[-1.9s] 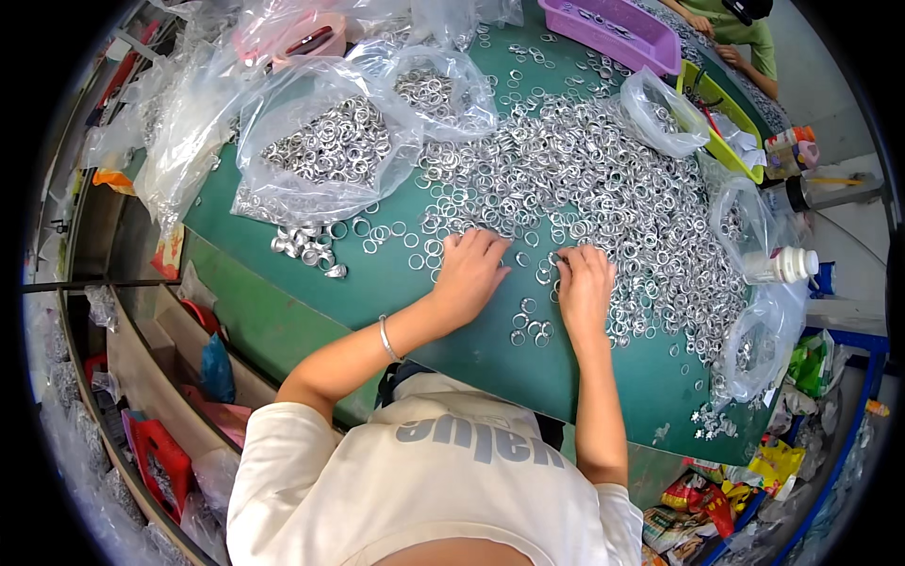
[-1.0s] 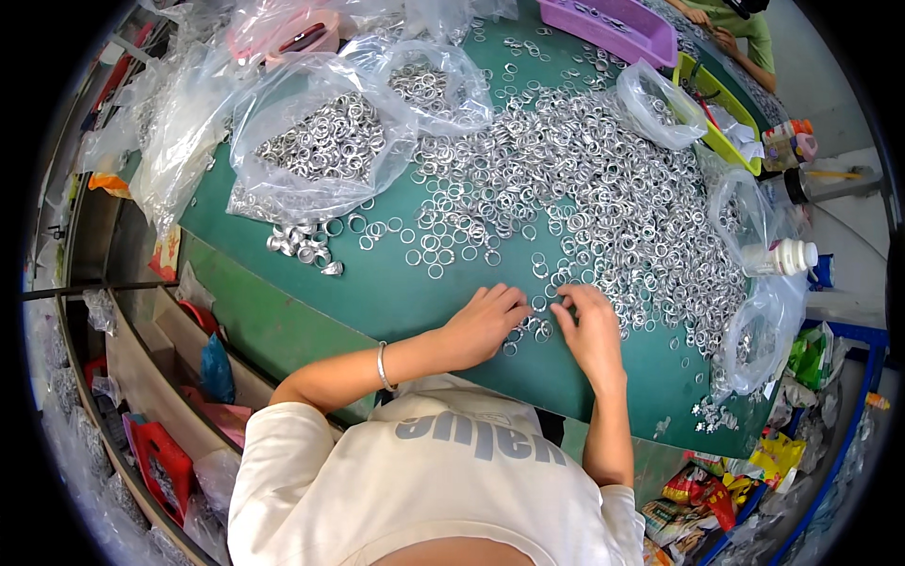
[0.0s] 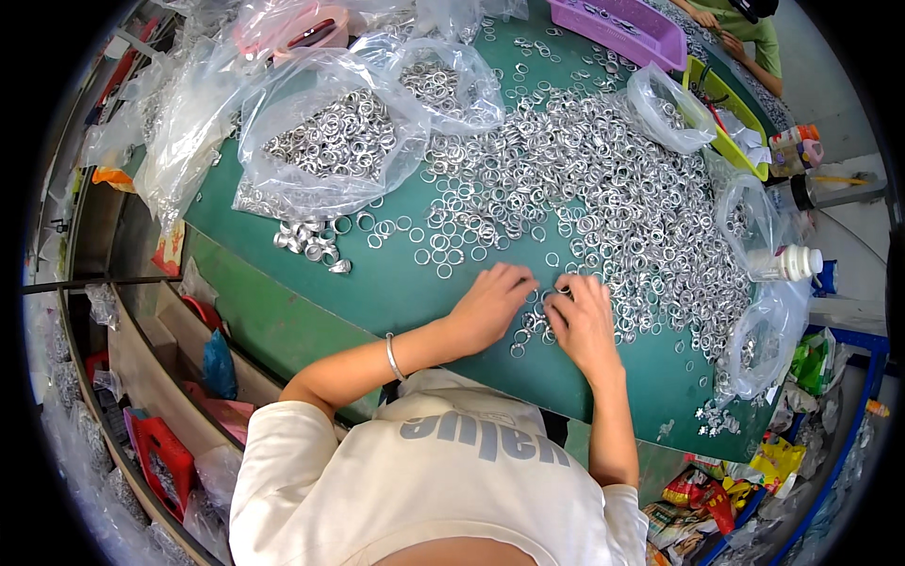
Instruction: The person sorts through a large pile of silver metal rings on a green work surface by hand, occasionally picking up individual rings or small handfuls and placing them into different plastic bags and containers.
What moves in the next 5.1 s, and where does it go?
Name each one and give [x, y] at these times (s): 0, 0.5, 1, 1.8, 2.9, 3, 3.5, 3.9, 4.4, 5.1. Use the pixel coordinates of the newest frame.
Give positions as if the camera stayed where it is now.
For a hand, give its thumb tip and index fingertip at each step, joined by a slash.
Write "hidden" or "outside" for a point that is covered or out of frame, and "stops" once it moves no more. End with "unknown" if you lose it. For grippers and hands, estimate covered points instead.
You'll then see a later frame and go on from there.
silver metal ring: hidden hidden hidden hidden hidden hidden hidden [626, 304] [572, 328] hidden
left hand: [517, 303]/[537, 284] [487, 260]/[501, 239] [501, 310]/[524, 288] [509, 350]/[545, 332] [556, 332]/[574, 318] [549, 293]/[568, 281] [543, 300]/[568, 280] [505, 248]/[529, 235] [508, 266]/[522, 246] [540, 250]/[557, 239]
right hand: [553, 308]/[552, 300] [584, 301]/[579, 279] [570, 273]/[573, 249] [587, 351]/[595, 337] [603, 335]/[638, 317] [576, 326]/[623, 302] [580, 271]/[587, 243] [616, 313]/[622, 297] [568, 323]/[578, 317] [563, 322]/[568, 321]

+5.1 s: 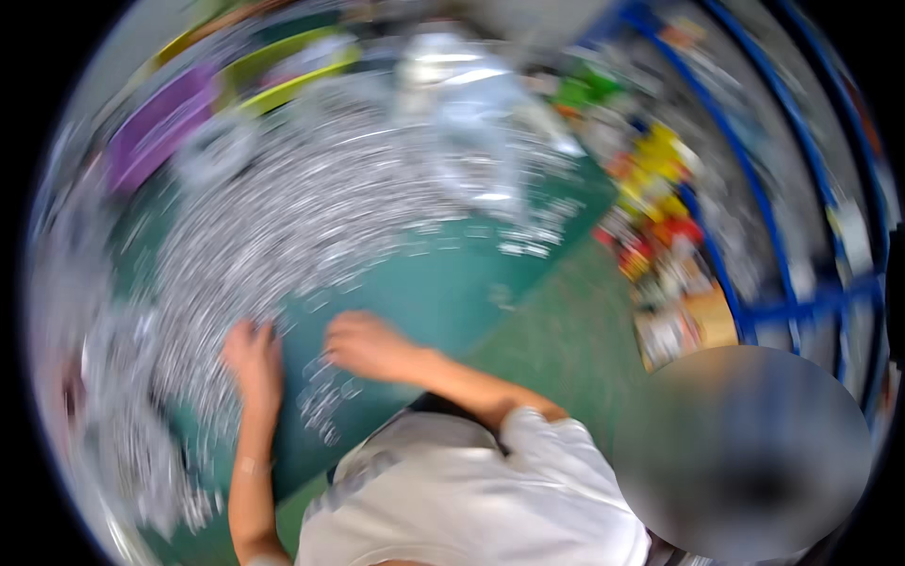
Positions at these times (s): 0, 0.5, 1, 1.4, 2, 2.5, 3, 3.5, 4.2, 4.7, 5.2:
bunch of silver rings: hidden hidden hidden hidden [223, 249] [263, 326] [259, 340] [259, 340] hidden hidden hidden
silver metal ring: hidden hidden hidden hidden hidden hidden hidden [246, 294] [240, 310] [240, 314] [274, 321]
silver metal ring: hidden hidden hidden hidden hidden hidden hidden hidden [220, 239] [231, 221] [283, 313]
left hand: [274, 342]/[268, 325] [261, 343]/[262, 325] [309, 340]/[310, 324] [311, 339]/[311, 313] [274, 253]/[257, 229] [303, 333]/[291, 297] [287, 349]/[282, 327] [254, 298]/[244, 285] [249, 317]/[240, 296] [247, 321]/[238, 301] [285, 327]/[270, 302]
right hand: [335, 362]/[337, 355] [322, 338]/[325, 336] [330, 323]/[322, 321] outside/[220, 563] [263, 237]/[254, 212] [313, 313]/[293, 286] [342, 270]/[337, 253] [290, 278]/[288, 267] [224, 245]/[222, 234] [230, 227]/[231, 222] [280, 296]/[273, 301]

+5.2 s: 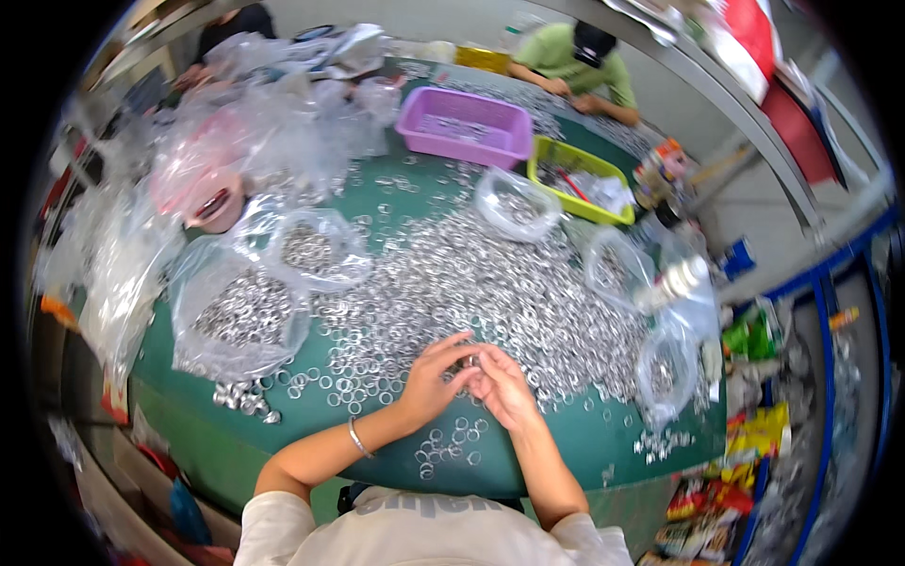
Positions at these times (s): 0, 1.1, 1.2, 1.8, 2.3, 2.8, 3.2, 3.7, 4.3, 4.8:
silver metal ring: hidden hidden hidden hidden hidden [519, 369] [539, 380] [506, 415] hidden hidden
left hand: [469, 371]/[477, 348] [460, 383]/[477, 364] [456, 371]/[471, 353] [454, 375]/[473, 356] [456, 374]/[475, 355] [452, 364]/[468, 348] [409, 326]/[421, 311] [445, 420]/[463, 409] [459, 411]/[471, 394] [468, 395]/[474, 376]
right hand: [484, 349]/[474, 347] [476, 384]/[506, 356] [472, 372]/[496, 346] [595, 365]/[597, 363] [621, 366]/[625, 367] [526, 369]/[532, 367] [543, 380]/[546, 380] [500, 419]/[505, 414] [498, 410]/[507, 402] [502, 417]/[511, 408]

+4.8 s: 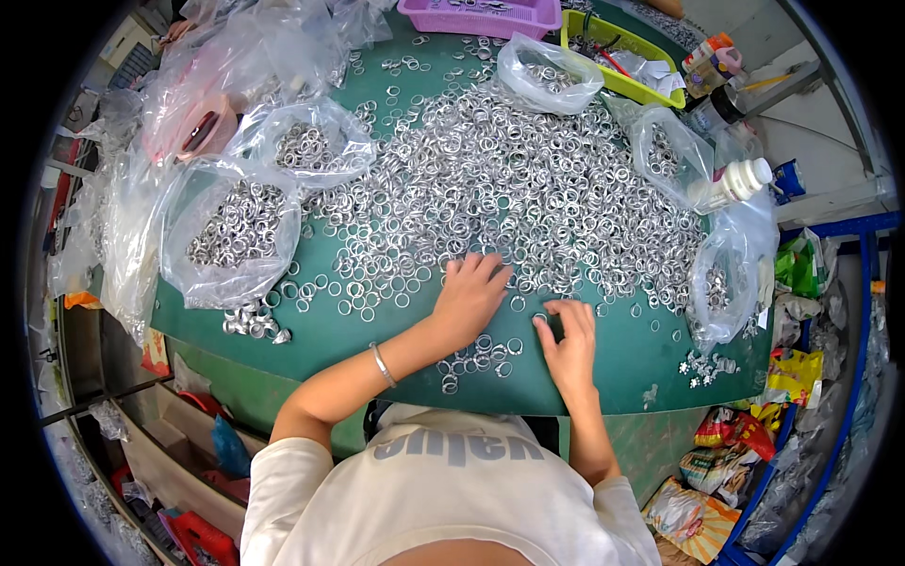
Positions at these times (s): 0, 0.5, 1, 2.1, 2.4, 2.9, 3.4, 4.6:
left hand: [500, 295]/[507, 273] [487, 280]/[497, 254] [504, 297]/[526, 279] [488, 326]/[506, 318] [487, 328]/[504, 325] [492, 330]/[513, 332] [498, 299]/[520, 269] [509, 262]/[520, 244]
right hand: [538, 322]/[548, 312] [547, 300]/[552, 292] [540, 315]/[544, 310] [500, 289]/[523, 265] [493, 283]/[528, 258] [514, 286]/[529, 270] [598, 296]/[605, 286] [583, 280]/[583, 277]

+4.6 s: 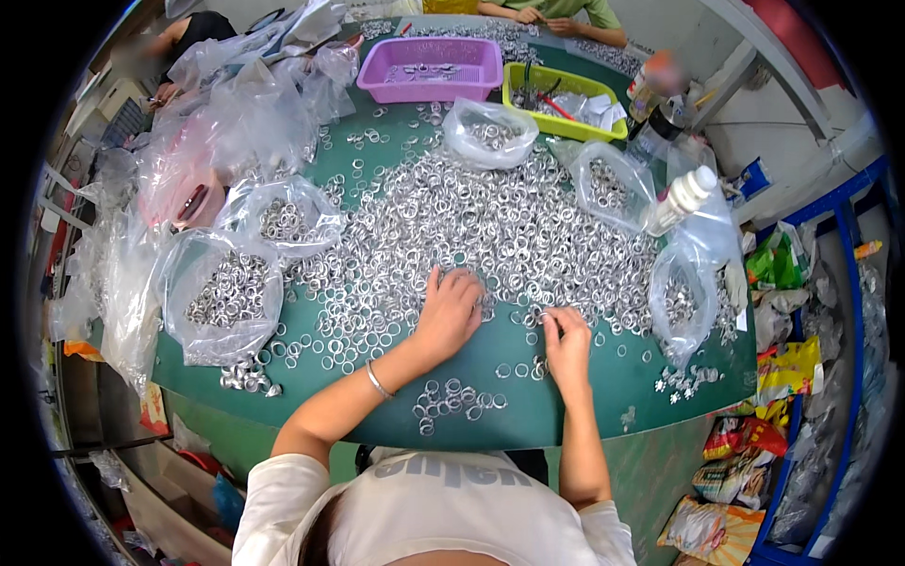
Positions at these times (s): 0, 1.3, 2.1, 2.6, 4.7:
left hand: [475, 310]/[483, 293] [497, 345]/[511, 335] [503, 387]/[517, 374] [491, 397]/[507, 386] [510, 366]/[521, 353]
right hand: [546, 318]/[545, 315] [533, 348]/[539, 341] [539, 370]/[542, 362] [562, 368]/[570, 360] [534, 370]/[533, 370]

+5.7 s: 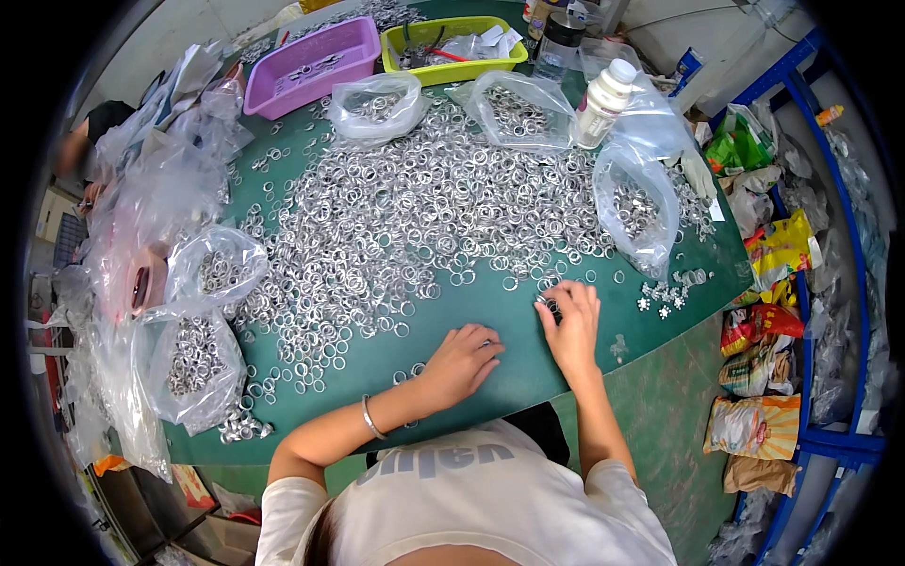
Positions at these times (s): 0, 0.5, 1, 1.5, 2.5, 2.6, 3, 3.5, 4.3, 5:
silver metal ring: [543, 301] [516, 334] hidden hidden hidden hidden hidden hidden hidden hidden
left hand: [491, 364]/[501, 349] [483, 350]/[494, 331] [479, 362]/[492, 355] [449, 346]/[464, 333] [444, 288]/[458, 268] [438, 282]/[452, 262] [487, 296]/[495, 269] [484, 297]/[493, 271] [460, 295]/[462, 256] [431, 278]/[434, 242]
right hand: [544, 303]/[549, 296] [515, 333]/[515, 329] [493, 308]/[499, 304] [477, 338]/[489, 320] [577, 288]/[577, 275] [566, 289]/[568, 279] [524, 307]/[531, 293] [529, 309]/[542, 293] [483, 299]/[497, 264] [450, 267]/[444, 241]

